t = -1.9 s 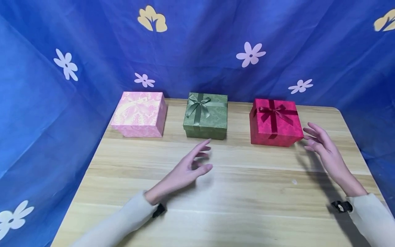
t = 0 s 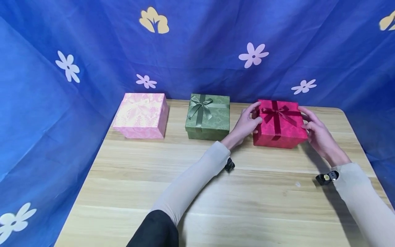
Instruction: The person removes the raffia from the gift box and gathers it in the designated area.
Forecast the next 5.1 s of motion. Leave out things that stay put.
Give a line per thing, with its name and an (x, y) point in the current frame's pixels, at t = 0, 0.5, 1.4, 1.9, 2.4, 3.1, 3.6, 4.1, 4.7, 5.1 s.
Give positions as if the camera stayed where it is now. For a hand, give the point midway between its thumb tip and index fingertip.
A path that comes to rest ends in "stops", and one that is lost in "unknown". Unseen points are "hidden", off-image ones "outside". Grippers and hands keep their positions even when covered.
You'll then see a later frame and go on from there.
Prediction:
red gift box lid: (282, 119) (283, 117) (290, 116) (291, 120) (294, 122) (304, 133) (299, 164) (286, 169) (281, 169) (280, 167)
left hand: (251, 110) (252, 108) (255, 106) (258, 121) (258, 123) (260, 132) (263, 154) (257, 165) (254, 169) (253, 168)
right hand: (291, 115) (292, 113) (303, 114) (305, 127) unknown

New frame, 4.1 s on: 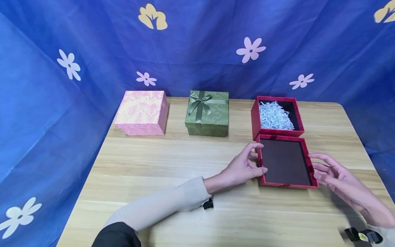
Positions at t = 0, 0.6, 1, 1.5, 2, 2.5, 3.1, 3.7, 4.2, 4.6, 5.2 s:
left hand: (256, 158) (253, 163) (253, 162) (253, 161) (249, 150) (249, 126) (259, 114) stops
right hand: (304, 165) (296, 166) (293, 165) (292, 163) (293, 153) (297, 126) (276, 105) (261, 107) (254, 114) (251, 113) (252, 116)

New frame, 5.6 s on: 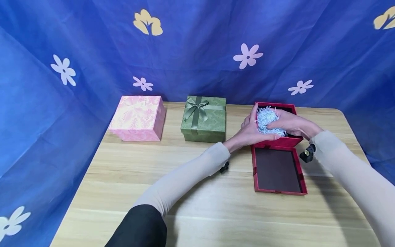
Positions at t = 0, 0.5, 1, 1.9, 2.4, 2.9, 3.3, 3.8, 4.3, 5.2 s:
light blue raffia bunch: (270, 121) (277, 118) (291, 109) (325, 109) (317, 116) (313, 116) stops
left hand: (258, 118) (259, 118) (259, 117) (259, 118) (259, 118) (259, 118) (258, 119) (252, 119) (204, 106) (173, 107)
right hand: (254, 122) (264, 114) (282, 106) (315, 103) (313, 104) (307, 108) (312, 105) (313, 100) (276, 104) (218, 112)

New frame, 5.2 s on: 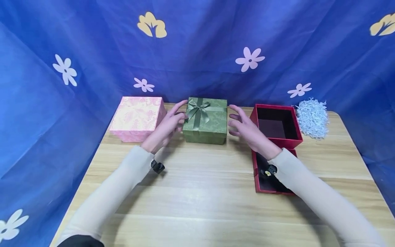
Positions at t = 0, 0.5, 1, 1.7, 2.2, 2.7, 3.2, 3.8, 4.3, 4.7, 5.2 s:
right hand: (220, 114) (215, 113) (215, 113) (214, 112) (214, 112) (214, 111) (215, 110) (216, 107) (217, 104) (219, 105) (217, 117)

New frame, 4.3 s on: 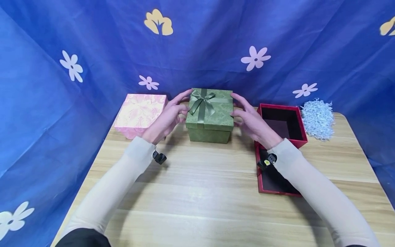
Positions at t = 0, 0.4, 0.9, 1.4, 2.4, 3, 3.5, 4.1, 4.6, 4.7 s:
green gift box lid: (210, 108) (212, 109) (209, 114) (210, 120) (212, 143) (209, 159) (207, 161) stops
left hand: (179, 99) (181, 106) (176, 113) (176, 120) (174, 134) (175, 158) (175, 163) stops
right hand: (221, 103) (224, 104) (221, 116) (222, 123) (227, 140) (222, 161) (218, 165) (217, 165) (218, 160) (218, 157)

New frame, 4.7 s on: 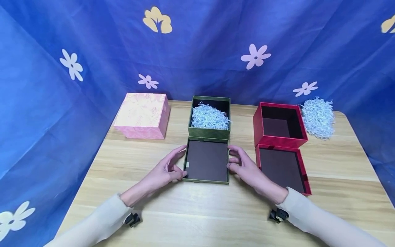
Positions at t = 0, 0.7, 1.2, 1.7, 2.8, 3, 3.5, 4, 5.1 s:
light blue raffia bunch: (210, 118) (210, 118) (210, 118) (205, 118) (199, 116) (199, 117) (201, 116) (206, 111) (232, 95)
left hand: (174, 161) (174, 130) (182, 116) (188, 111) stops
right hand: (218, 155) (219, 114) (199, 107) (194, 110) (185, 115) (185, 118) (186, 114) (192, 103) (220, 84)

